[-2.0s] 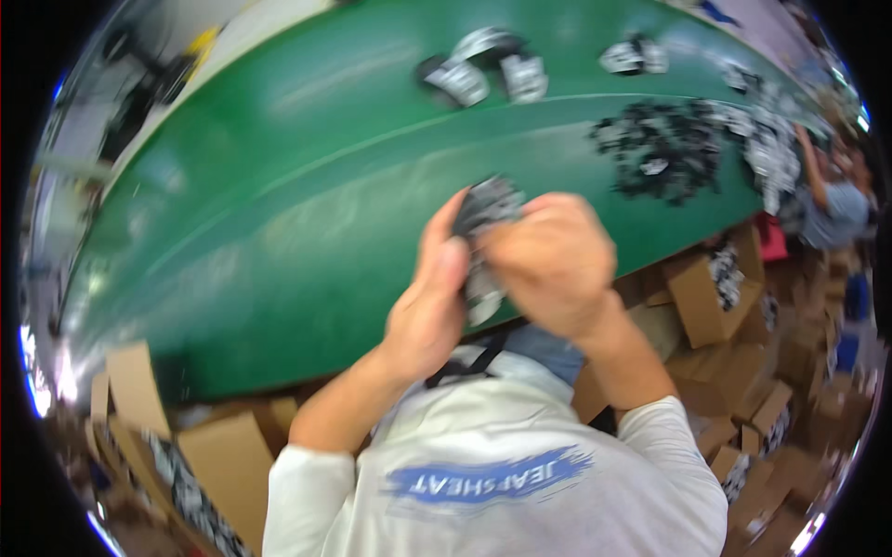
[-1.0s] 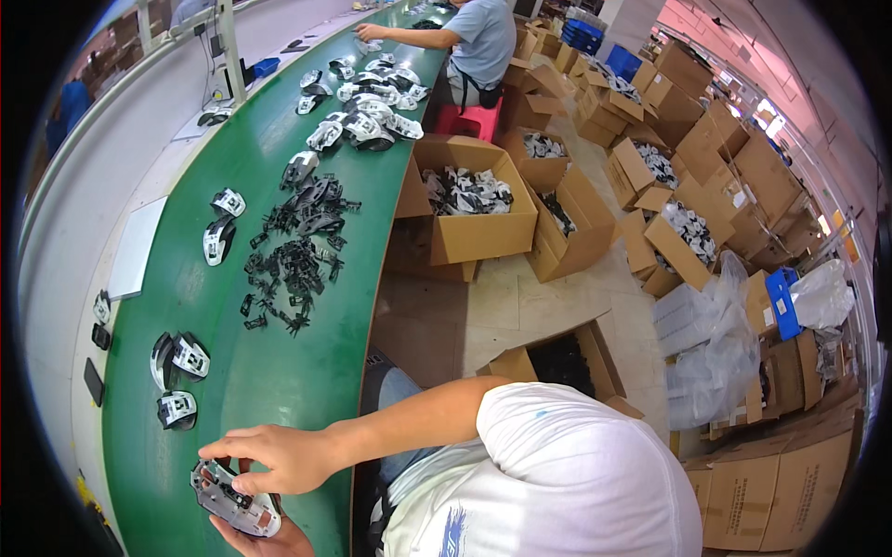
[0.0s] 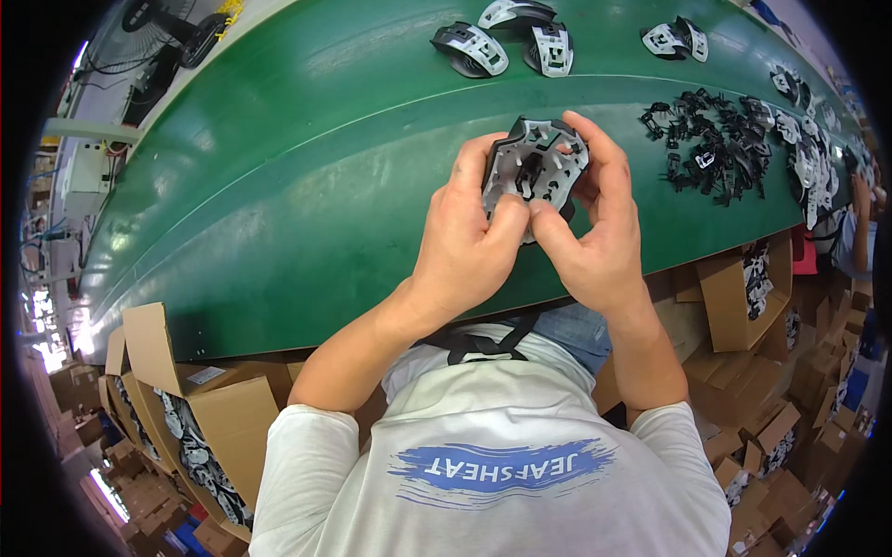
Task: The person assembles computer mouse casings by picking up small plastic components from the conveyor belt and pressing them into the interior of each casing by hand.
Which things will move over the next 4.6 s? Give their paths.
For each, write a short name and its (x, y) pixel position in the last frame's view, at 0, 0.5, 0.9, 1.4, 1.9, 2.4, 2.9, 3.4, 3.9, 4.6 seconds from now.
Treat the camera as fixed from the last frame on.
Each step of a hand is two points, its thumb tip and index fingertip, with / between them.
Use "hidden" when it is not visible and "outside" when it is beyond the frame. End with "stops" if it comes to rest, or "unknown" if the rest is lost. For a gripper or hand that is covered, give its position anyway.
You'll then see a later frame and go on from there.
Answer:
black and white mouse casing: (534, 173) (534, 179) (439, 211) (164, 438) (258, 512) hidden hidden hidden hidden hidden
black and white mouse casing: (470, 49) (470, 49) (470, 49) (470, 49) (470, 49) (470, 49) (426, 55) (423, 154) (465, 223) (483, 282)
small black plastic component: (530, 173) (529, 178) (441, 202) hidden hidden hidden hidden hidden hidden hidden
small black plastic component: hidden hidden hidden hidden (626, 109) (599, 165) (601, 211) (529, 199) (488, 224) (480, 226)
left hand: (510, 193)/(509, 145) (509, 198)/(506, 153) (430, 224)/(427, 177) (171, 440)/(160, 440) (259, 514)/(251, 506) (226, 232)/(216, 202) (399, 73)/(436, 34) (359, 158)/(416, 124) (401, 228)/(468, 180) (423, 220)/(469, 213)
right hand: (539, 204)/(570, 118) (533, 201)/(557, 129) (481, 238)/(494, 129) (661, 123)/(662, 104) (638, 110)/(629, 93) (598, 169)/(597, 148) (583, 211)/(593, 197) (545, 206)/(544, 172) (512, 222)/(509, 194) (508, 225)/(490, 207)

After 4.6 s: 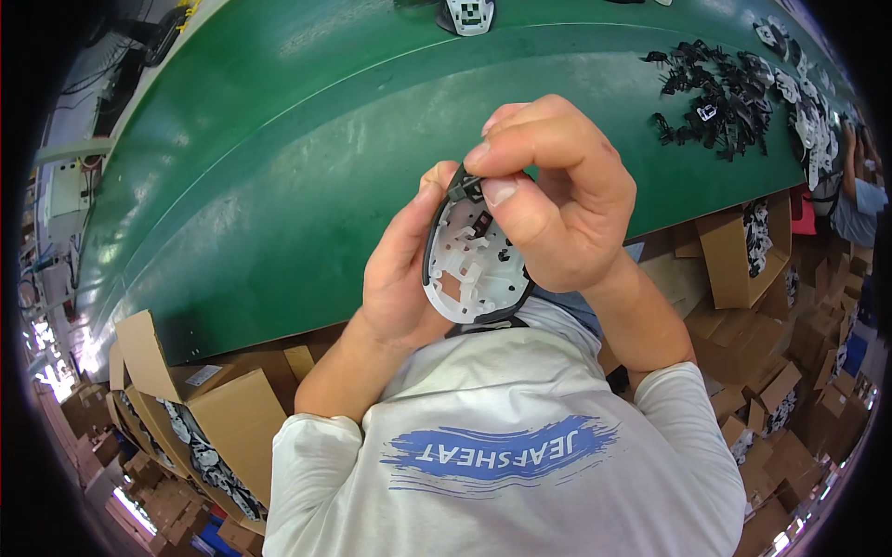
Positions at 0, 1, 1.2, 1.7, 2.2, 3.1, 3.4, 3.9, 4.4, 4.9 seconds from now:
black and white mouse casing: (477, 251) (451, 224) (466, 230) (480, 234) (494, 240) (506, 230) (500, 226) (507, 235) (526, 202) (494, 175)
small black plastic component: (470, 187) (459, 229) (476, 237) (475, 229) (487, 236) (499, 223) (493, 221) (502, 230) (527, 202) (494, 173)
left hand: (403, 185)/(456, 172) (415, 228)/(426, 133) (427, 231)/(445, 136) (447, 233)/(465, 146) (461, 218)/(484, 146) (470, 208)/(499, 141) (457, 195)/(490, 133) (438, 198)/(494, 135) (455, 152)/(500, 129) (481, 196)/(472, 143)
right hand: (502, 183)/(480, 163) (480, 217)/(469, 203) (493, 233)/(490, 213) (509, 238)/(507, 239) (513, 240)/(542, 252) (523, 237)/(521, 232) (522, 256)/(517, 208) (527, 248)/(521, 204) (558, 194)/(554, 119) (516, 194)/(516, 117)

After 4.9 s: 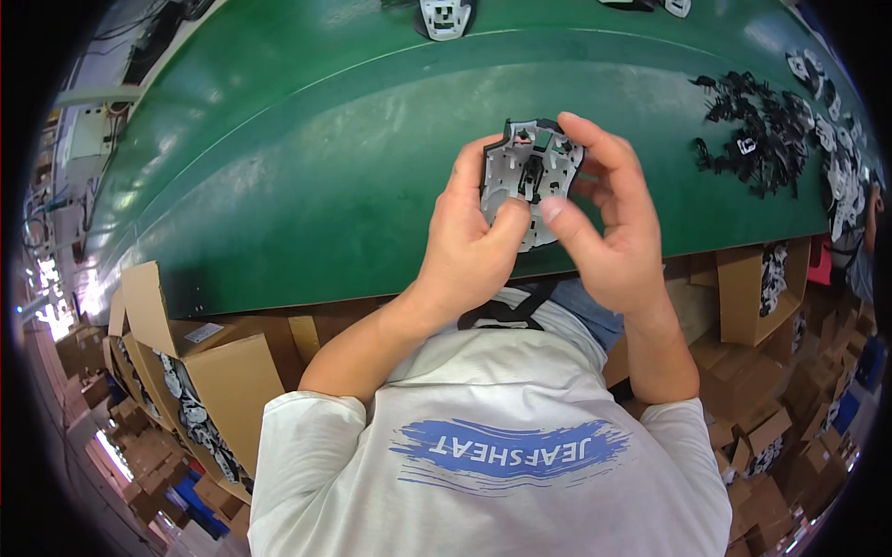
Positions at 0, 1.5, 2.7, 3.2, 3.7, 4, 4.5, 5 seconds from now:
black and white mouse casing: (531, 178) (470, 173) (269, 482) hidden hidden hidden hidden hidden
black and white mouse casing: (445, 17) (445, 17) (445, 17) (445, 17) (382, 13) (481, 141) (515, 175) (522, 175)
small black plastic component: (531, 177) (469, 164) hidden hidden hidden hidden hidden hidden
small black plastic component: hidden hidden (678, 85) (663, 154) (650, 199) (542, 159) (536, 167) (548, 173)
left hand: (514, 198)/(511, 142) (462, 183)/(449, 134) (259, 482)/(250, 473) (216, 164)/(207, 132) (396, 14)/(363, 1) (418, 122)/(477, 72) (513, 189)/(528, 108) (530, 184)/(525, 110)
right hand: (551, 202)/(564, 124) (493, 207)/(496, 96) (683, 95)/(678, 76) (675, 161)/(665, 139) (655, 202)/(659, 175) (561, 174)/(595, 103) (547, 170)/(565, 113) (561, 169)/(574, 128)

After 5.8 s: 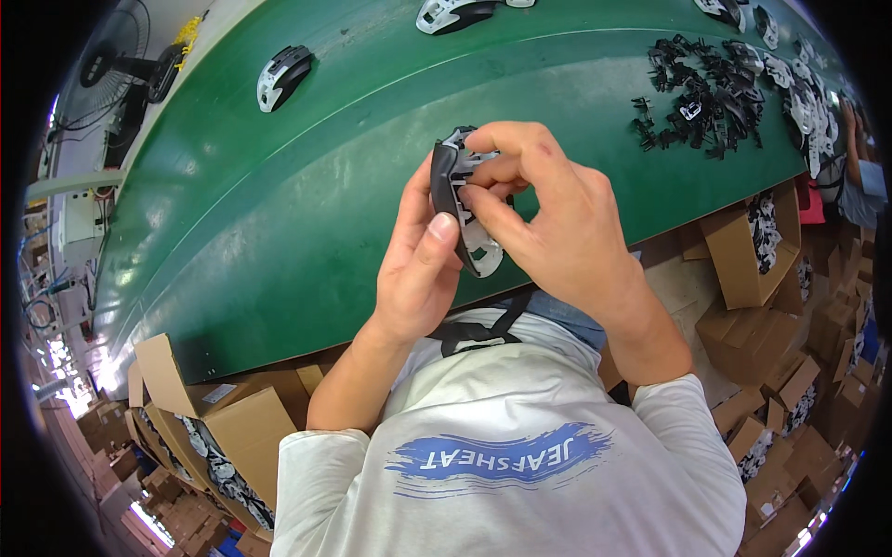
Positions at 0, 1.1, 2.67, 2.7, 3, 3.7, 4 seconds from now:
black and white mouse casing: (467, 202) (459, 191) (219, 504) (221, 509) (251, 518) hidden hidden
black and white mouse casing: (284, 78) (284, 78) (284, 78) (284, 78) (284, 78) (259, 93) (270, 119)
small black plastic component: hidden hidden hidden hidden (602, 75) (576, 184) (541, 198)
left hand: (443, 212)/(452, 148) (451, 205)/(437, 149) (220, 499)/(217, 494) (223, 509)/(220, 504) (232, 522)/(235, 518) (282, 89)/(239, 60) (260, 92)/(264, 88)
right hand: (479, 193)/(475, 147) (482, 206)/(478, 126) (651, 69)/(652, 60) (646, 65)/(646, 56) (606, 70)/(602, 59) (584, 186)/(577, 163) (552, 198)/(549, 166)

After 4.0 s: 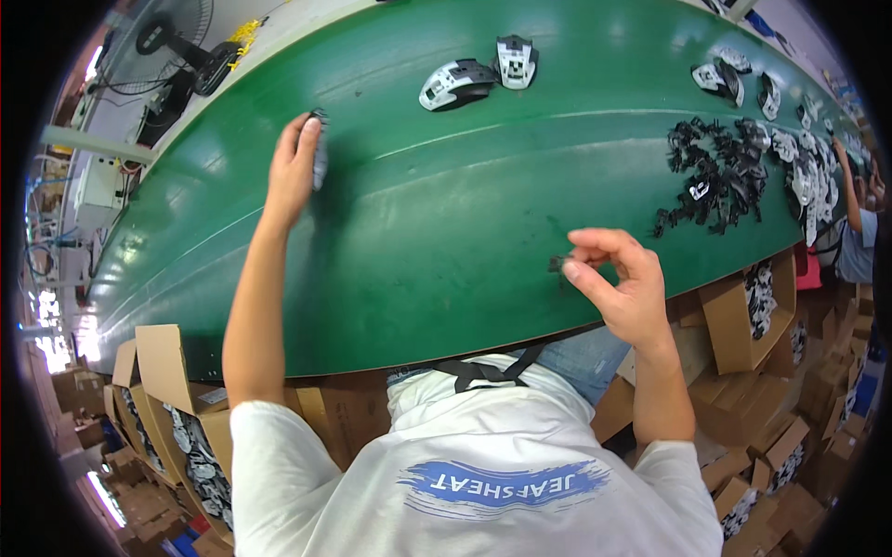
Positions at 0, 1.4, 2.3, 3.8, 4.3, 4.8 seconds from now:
black and white mouse casing: (316, 149) (481, 247) (489, 244) (176, 424) hidden hidden
black and white mouse casing: (457, 84) (457, 84) (457, 84) (457, 84) (457, 84) (410, 86)
small black plastic component: (560, 263) (478, 245) (483, 246) hidden hidden hidden
small black plastic component: hidden hidden hidden hidden (618, 200) (604, 227)
left hand: (312, 121)/(314, 116) (414, 199)/(491, 188) (471, 263)/(463, 217) (173, 430)/(162, 423) (138, 388)/(133, 385) (419, 104)/(408, 69)
right hand: (570, 264)/(571, 236) (506, 252)/(510, 187) (500, 262)/(501, 208) (659, 203)/(665, 182) (627, 204)/(629, 193) (612, 234)/(618, 210)

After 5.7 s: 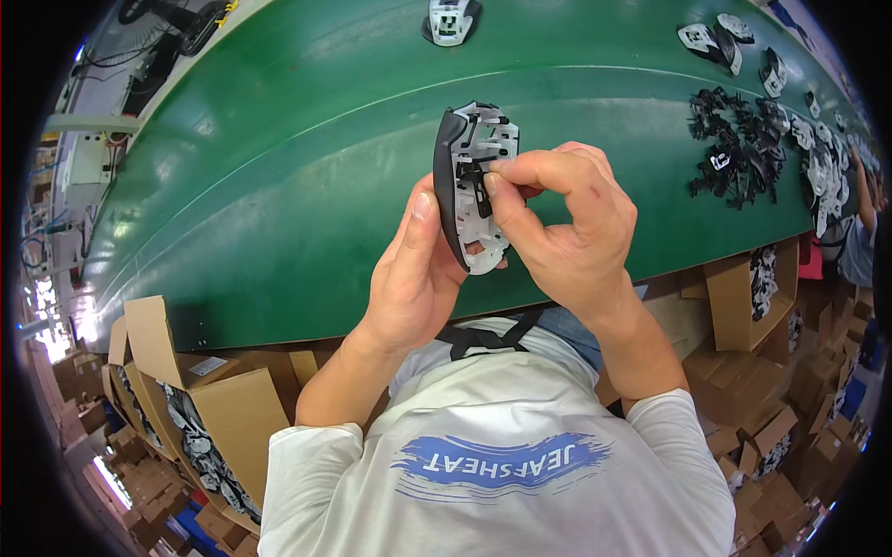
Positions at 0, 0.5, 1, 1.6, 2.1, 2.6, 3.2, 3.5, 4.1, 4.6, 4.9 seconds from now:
black and white mouse casing: (477, 188) (512, 198) (498, 203) (516, 231) (512, 214) (510, 209) (494, 207) (260, 256) (199, 448) hidden hidden
black and white mouse casing: (450, 21) (450, 21) (450, 21) (450, 21) (450, 21) (450, 21) (450, 21) (450, 21) (450, 21) (450, 21) (380, 22)
small black plastic component: (478, 185) (525, 193) (503, 202) (516, 228) (518, 215) (504, 212) (497, 208) hidden hidden hidden hidden
small black plastic component: hidden hidden hidden hidden hidden hidden hidden hidden (662, 108) (628, 153) (607, 186)
left hand: (413, 190)/(477, 167) (475, 206)/(513, 180) (440, 212)/(495, 183) (453, 201)/(525, 185) (508, 242)/(507, 182) (485, 233)/(478, 186) (482, 230)/(475, 185) (260, 282)/(259, 245) (193, 446)/(196, 450) (183, 214)/(179, 199) (403, 30)/(357, 9)
right hand: (499, 183)/(511, 175) (542, 207)/(561, 198) (533, 225)/(542, 185) (541, 203)/(537, 145) (535, 208)/(544, 150) (515, 238)/(525, 154) (510, 228)/(527, 146) (621, 141)/(632, 103) (664, 116)/(667, 99) (633, 152)/(633, 143) (614, 186)/(602, 173)

